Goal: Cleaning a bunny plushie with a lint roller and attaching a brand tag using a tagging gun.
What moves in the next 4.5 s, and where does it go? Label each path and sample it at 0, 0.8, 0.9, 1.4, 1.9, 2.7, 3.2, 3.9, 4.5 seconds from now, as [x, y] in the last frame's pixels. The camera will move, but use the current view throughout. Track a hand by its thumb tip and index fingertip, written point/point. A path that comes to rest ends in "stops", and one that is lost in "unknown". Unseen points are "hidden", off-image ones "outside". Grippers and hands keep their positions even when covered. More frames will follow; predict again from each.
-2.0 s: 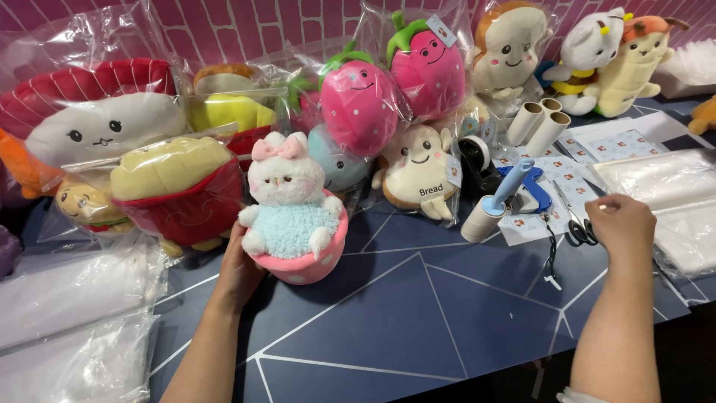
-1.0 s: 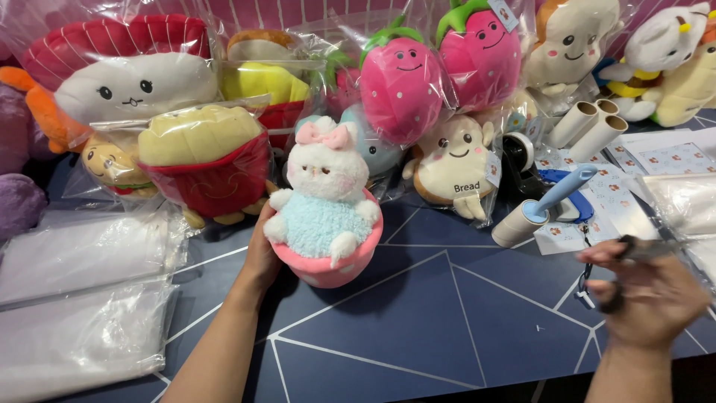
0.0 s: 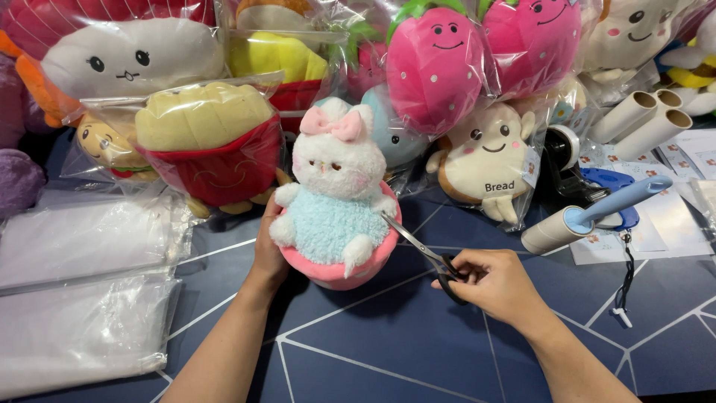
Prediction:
right hand: [446, 285]/[448, 278] [446, 277]/[462, 268] [448, 276]/[462, 271] [439, 274]/[462, 269] [445, 269]/[464, 274] [454, 268]/[468, 275] [448, 270]/[471, 275] stops

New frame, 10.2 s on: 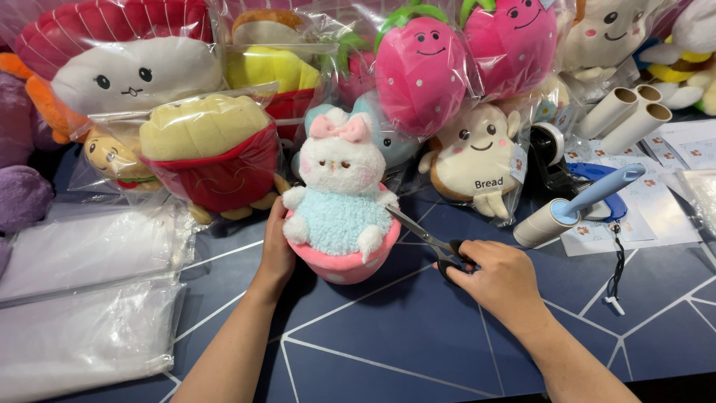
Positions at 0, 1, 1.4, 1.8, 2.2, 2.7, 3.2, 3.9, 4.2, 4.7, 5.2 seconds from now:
white bunny plushie in pink pot: [341, 199] [342, 200] [342, 200] [343, 200] [343, 199] [344, 199] [332, 198] [335, 188] [334, 188] [349, 193] [380, 198]
black-handled scissors: [436, 244] [436, 244] [444, 240] [451, 227] [453, 225] [426, 250] [461, 213] [453, 214] [451, 215] [455, 223] [464, 219]
left hand: [291, 219]/[305, 202] [292, 219]/[305, 202] [291, 219]/[306, 203] [292, 218]/[306, 203] [292, 219]/[306, 202] [291, 219]/[306, 204] [282, 217]/[298, 201] [287, 208]/[292, 198] [287, 208]/[292, 196] [321, 226]/[305, 199] [368, 266]/[345, 222]
right hand: [446, 262]/[465, 264] [448, 262]/[466, 264] [458, 254]/[470, 258] [461, 248]/[469, 246] [462, 245]/[469, 244] [432, 273]/[443, 267] [457, 229]/[469, 236] [448, 232]/[456, 234] [449, 233]/[458, 234] [440, 242]/[451, 237] [437, 234]/[449, 227]

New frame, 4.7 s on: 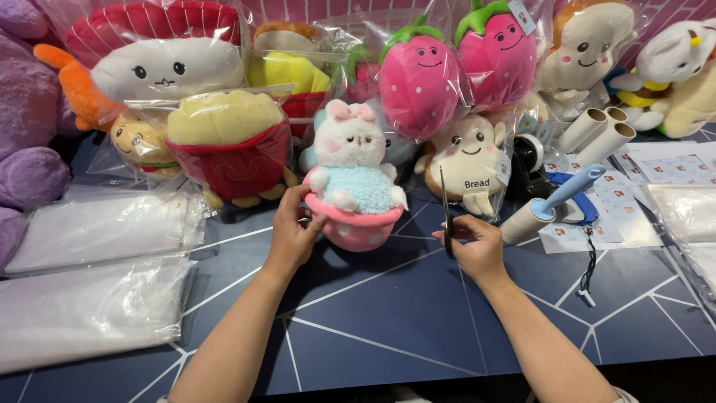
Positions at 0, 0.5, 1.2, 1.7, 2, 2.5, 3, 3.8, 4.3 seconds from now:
white bunny plushie in pink pot: [354, 182] [381, 188] [379, 188] [366, 182] [356, 181] [351, 182] [363, 196] stops
black-handled scissors: [446, 215] [454, 211] [465, 209] [452, 208] [441, 204] [450, 212] [446, 222] stops
left hand: [327, 210]/[313, 188] [368, 249]/[349, 207] [363, 246]/[343, 207] [345, 227]/[325, 193] [338, 227]/[317, 192] [324, 212]/[309, 183] [323, 236]/[324, 183] [326, 244]/[334, 190] [316, 241]/[326, 192]
right hand: [432, 232]/[442, 227] [430, 225]/[440, 219] [434, 218]/[447, 214] [431, 223]/[442, 218] [436, 227]/[444, 217] [458, 230]/[467, 223] [458, 242]/[463, 232] stops

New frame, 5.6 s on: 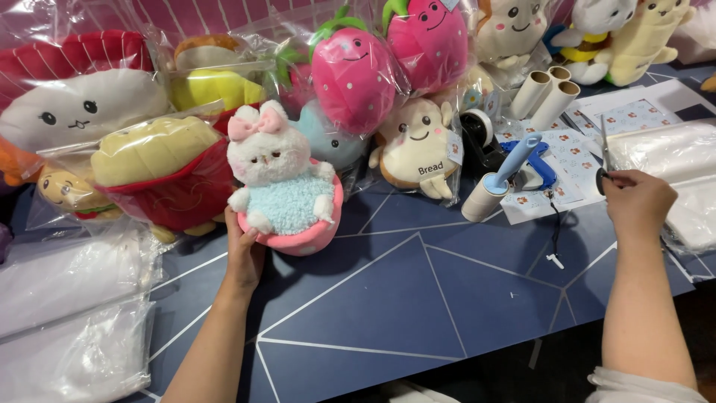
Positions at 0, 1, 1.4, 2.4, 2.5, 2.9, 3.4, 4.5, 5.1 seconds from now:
white bunny plushie in pink pot: [283, 188] [289, 188] [290, 187] [287, 186] [289, 186] [288, 184] [286, 189] [303, 188] [300, 185]
black-handled scissors: [605, 162] hidden hidden [569, 181] stops
lint roller with blue handle: [494, 186] [496, 184] [515, 220] [357, 205] [354, 211] [333, 259] [351, 209] [336, 238] [339, 241]
left hand: [256, 232]/[246, 195] [281, 234]/[252, 196] [282, 235]/[254, 197] [283, 231]/[255, 195] [281, 232]/[254, 195] [279, 230]/[253, 196] [282, 238]/[255, 200] [308, 250]/[264, 184] [301, 239]/[257, 177]
right hand: [602, 178]/[607, 176] [505, 121]/[512, 138] [547, 223]/[548, 199] [376, 222]/[381, 227] [374, 228]/[379, 233] [356, 256]/[370, 257] [370, 229]/[382, 236] [367, 241]/[375, 244] [368, 242]/[371, 237]

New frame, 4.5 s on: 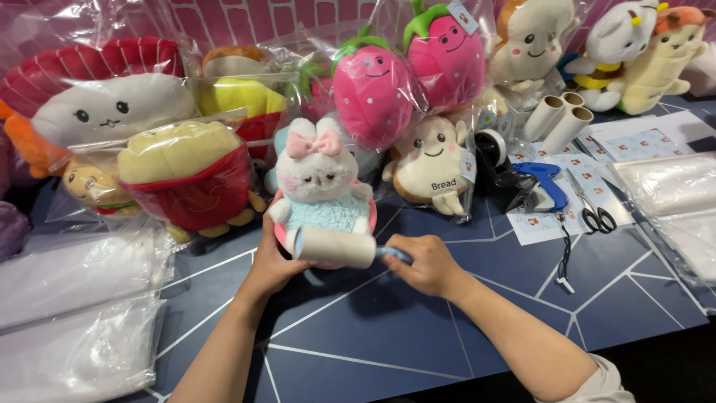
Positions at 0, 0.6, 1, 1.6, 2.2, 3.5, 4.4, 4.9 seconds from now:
white bunny plushie in pink pot: [322, 199] [321, 197] [324, 199] [330, 203] [338, 208] [326, 208] [328, 206] [329, 212]
lint roller with blue handle: [349, 250] [348, 254] [366, 195] [379, 188] [383, 183] [382, 185] [426, 156] [397, 174]
left hand: [324, 261]/[285, 193] [318, 250]/[279, 186] [332, 262]/[291, 193] [337, 264]/[297, 204] [350, 265]/[312, 209] [349, 259]/[318, 221] [344, 261]/[309, 229] [346, 262]/[321, 231]
right hand: [382, 255]/[390, 258] [384, 257]/[386, 251] [396, 229]/[390, 215] [410, 224]/[401, 211] [413, 222]/[406, 210] [416, 229]/[405, 210] [453, 199]/[444, 178] [428, 210]/[421, 192]

